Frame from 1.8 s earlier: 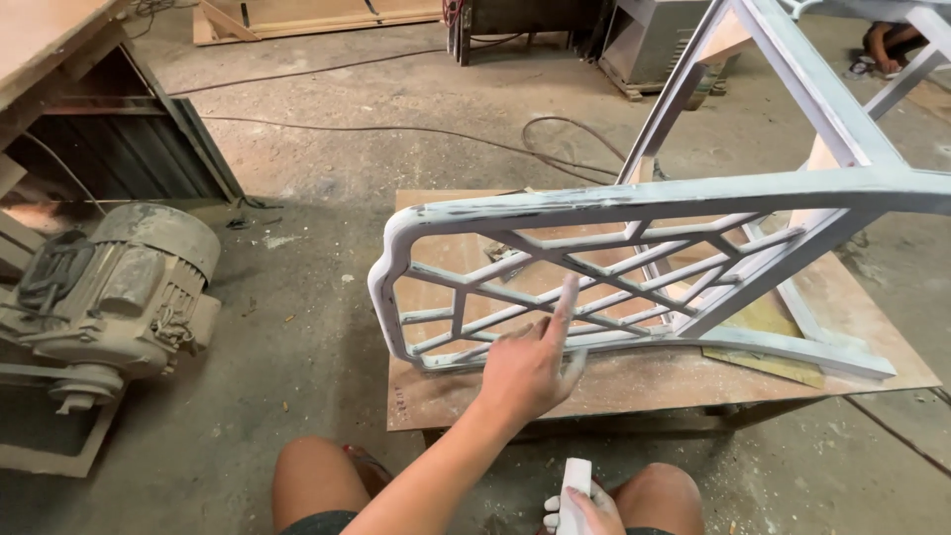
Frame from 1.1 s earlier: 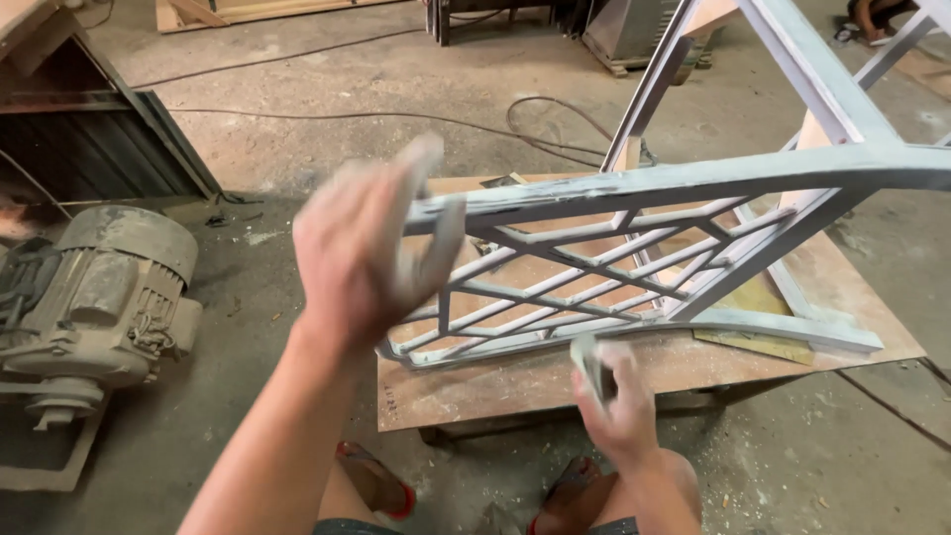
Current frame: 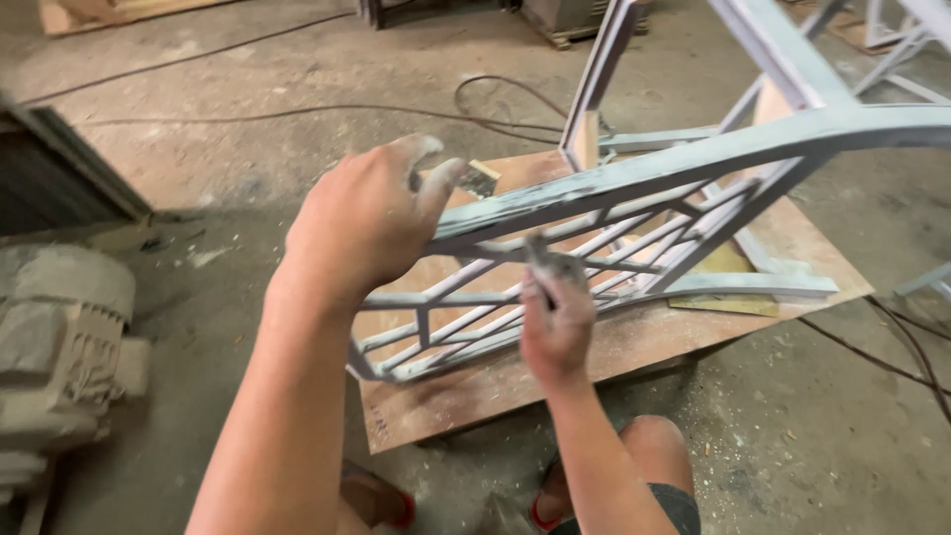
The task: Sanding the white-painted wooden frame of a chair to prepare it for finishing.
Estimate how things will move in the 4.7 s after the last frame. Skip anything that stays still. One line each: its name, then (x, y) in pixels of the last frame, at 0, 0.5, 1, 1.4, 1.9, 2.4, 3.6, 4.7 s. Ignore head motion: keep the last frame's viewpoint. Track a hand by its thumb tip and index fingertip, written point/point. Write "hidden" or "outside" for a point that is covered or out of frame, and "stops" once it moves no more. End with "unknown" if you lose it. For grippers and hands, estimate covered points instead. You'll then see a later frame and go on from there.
white sanding block: (539, 265) (670, 244) (640, 230) (733, 195) (745, 192) (714, 206) (522, 484) (526, 500)
left hand: (453, 170)/(437, 172) (461, 171)/(443, 168) (462, 171)/(441, 161) (460, 176)/(438, 160) (457, 175)/(437, 164) (464, 186)/(428, 223) (350, 314)/(310, 334) (380, 373)/(366, 377)
right hand: (532, 275)/(531, 259) (658, 245)/(654, 226) (658, 249)/(639, 237) (718, 219)/(707, 213) (725, 204)/(727, 204) (726, 236)/(698, 195) (521, 494)/(537, 493) (520, 498)/(523, 490)

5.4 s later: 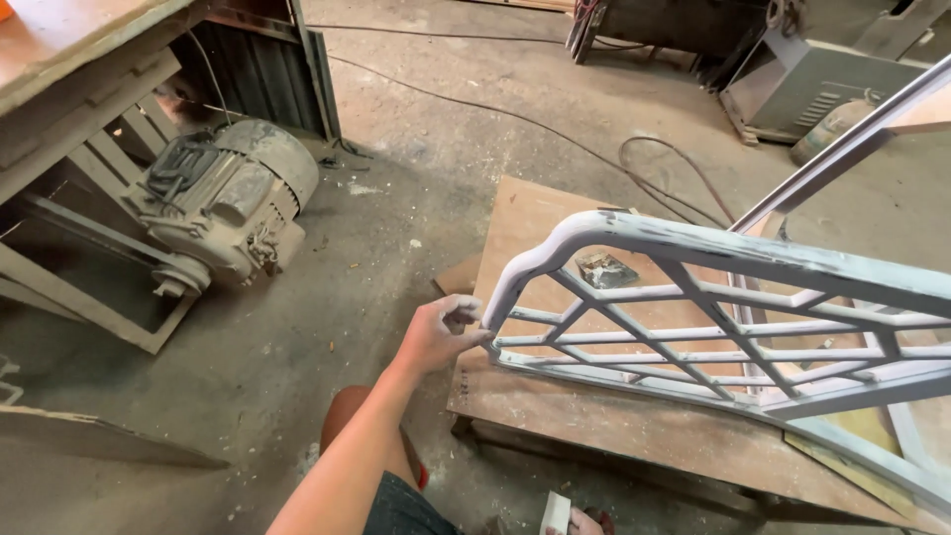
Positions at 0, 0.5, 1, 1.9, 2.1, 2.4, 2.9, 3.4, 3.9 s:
white sanding block: hidden hidden (635, 473) (758, 257) (639, 229) (661, 212) (571, 228) (562, 225) (589, 241)
left hand: (491, 336)/(481, 307) (550, 273)/(533, 224) (469, 433)/(462, 399) (580, 267)/(562, 268) (578, 275)/(545, 274) (578, 278)/(550, 274) (579, 279)/(554, 272) (575, 282)/(553, 274) (580, 281)/(545, 278)

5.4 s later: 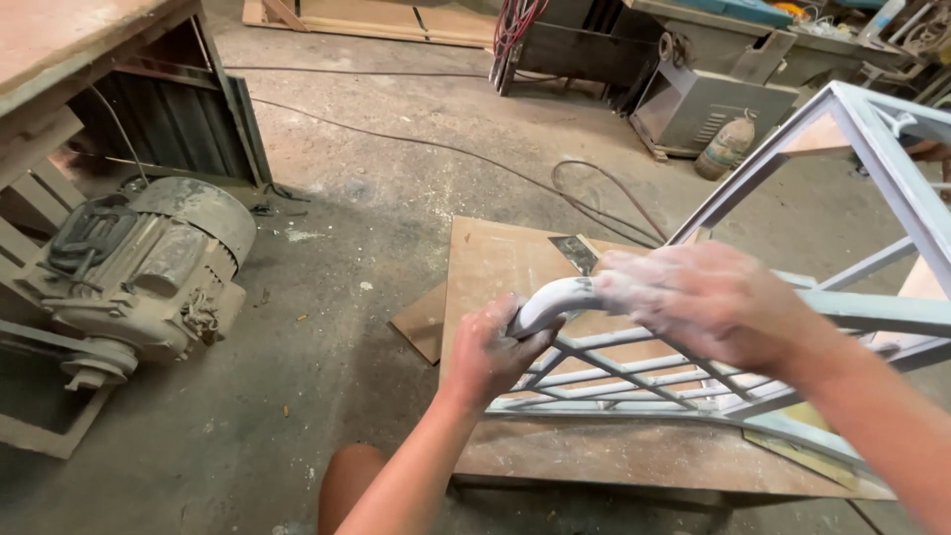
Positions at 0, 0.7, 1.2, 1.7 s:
white sanding block: (627, 285) (540, 291) (591, 270) (583, 286)
left hand: (557, 328)/(515, 338) (550, 334)/(528, 321) (552, 328)/(522, 331) (555, 328)/(515, 334)
right hand: (636, 322)/(596, 297) (580, 309)/(522, 298) (596, 314)/(565, 270) (572, 305)/(567, 266)

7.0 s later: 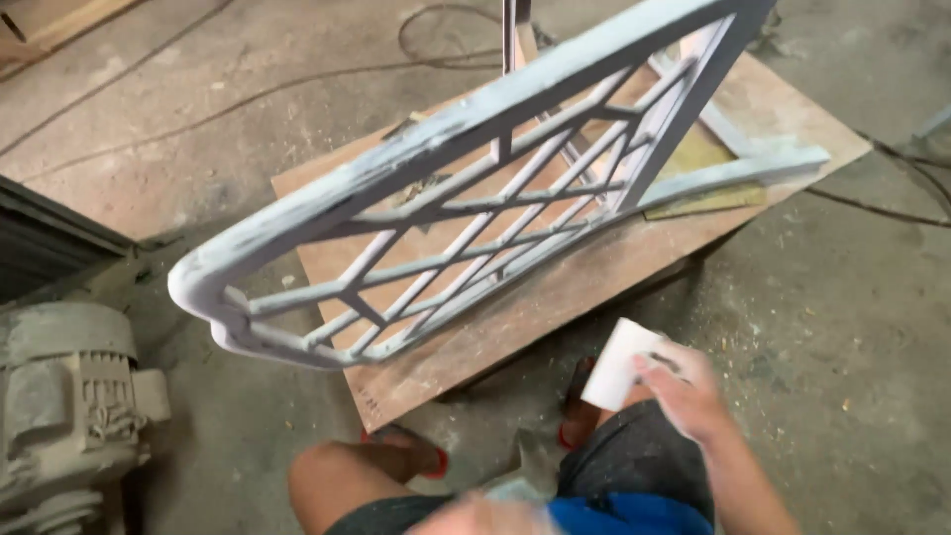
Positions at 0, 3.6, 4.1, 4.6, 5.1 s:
white sanding block: (621, 364) hidden (378, 234) stops
black sandpaper sheet with yellow backing: hidden hidden (498, 342) (478, 383) (478, 375)
right hand: (637, 360)/(631, 354) (560, 370)/(575, 371) (535, 370)/(543, 339) (557, 408)/(525, 378) (533, 415)/(527, 394)

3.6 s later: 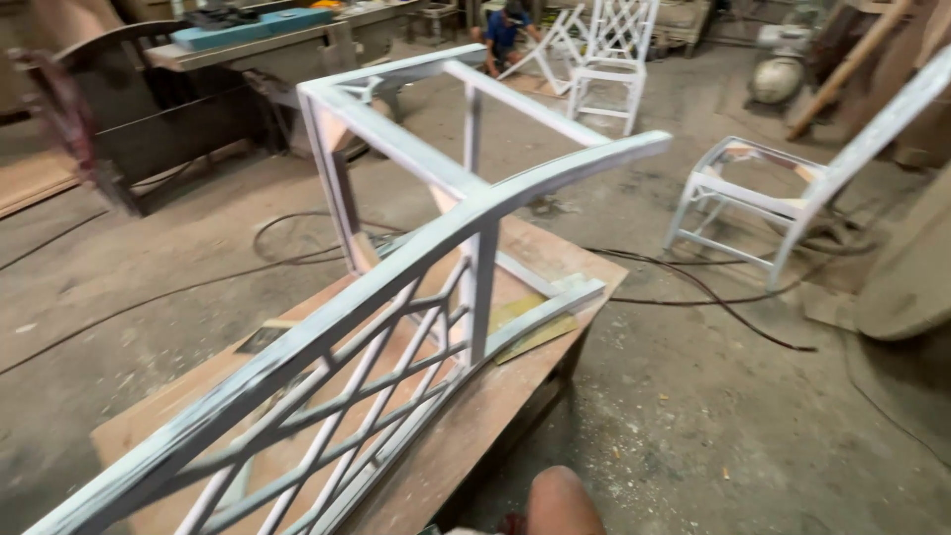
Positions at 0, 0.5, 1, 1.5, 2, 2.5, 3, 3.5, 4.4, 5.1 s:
right hand: outside outside/(411, 533) outside outside outside outside outside outside outside outside

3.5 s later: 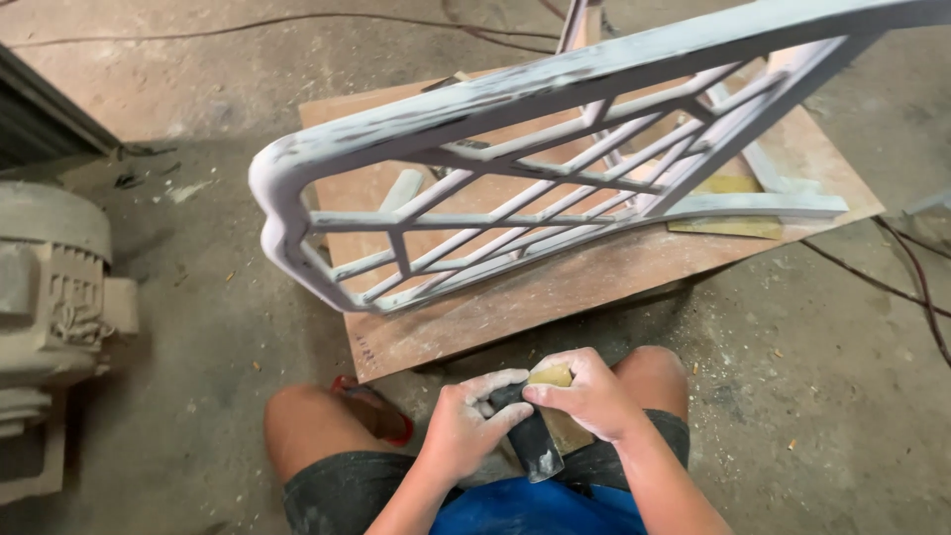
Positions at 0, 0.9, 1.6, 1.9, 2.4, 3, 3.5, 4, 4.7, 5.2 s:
black sandpaper sheet with yellow backing: (541, 424) (563, 430) (549, 410) (549, 407) (553, 405) (561, 406) (527, 389) (506, 390) (515, 399) (509, 417)
left hand: (528, 408)/(528, 379) (523, 387)/(526, 409) (527, 404)/(495, 430) (531, 404)/(516, 430) (532, 421)/(493, 441) (543, 433)/(508, 450) (477, 442)/(522, 382) (502, 404)/(502, 395) (509, 392)/(499, 379) (517, 407)/(519, 397)
right hand: (523, 390)/(538, 400) (545, 388)/(592, 405) (542, 377)/(573, 399) (543, 371)/(566, 393) (548, 367)/(554, 381) (557, 363)/(558, 367) (559, 368)/(570, 379) (547, 407)/(554, 397) (540, 398)/(537, 382) (529, 410)/(533, 418)

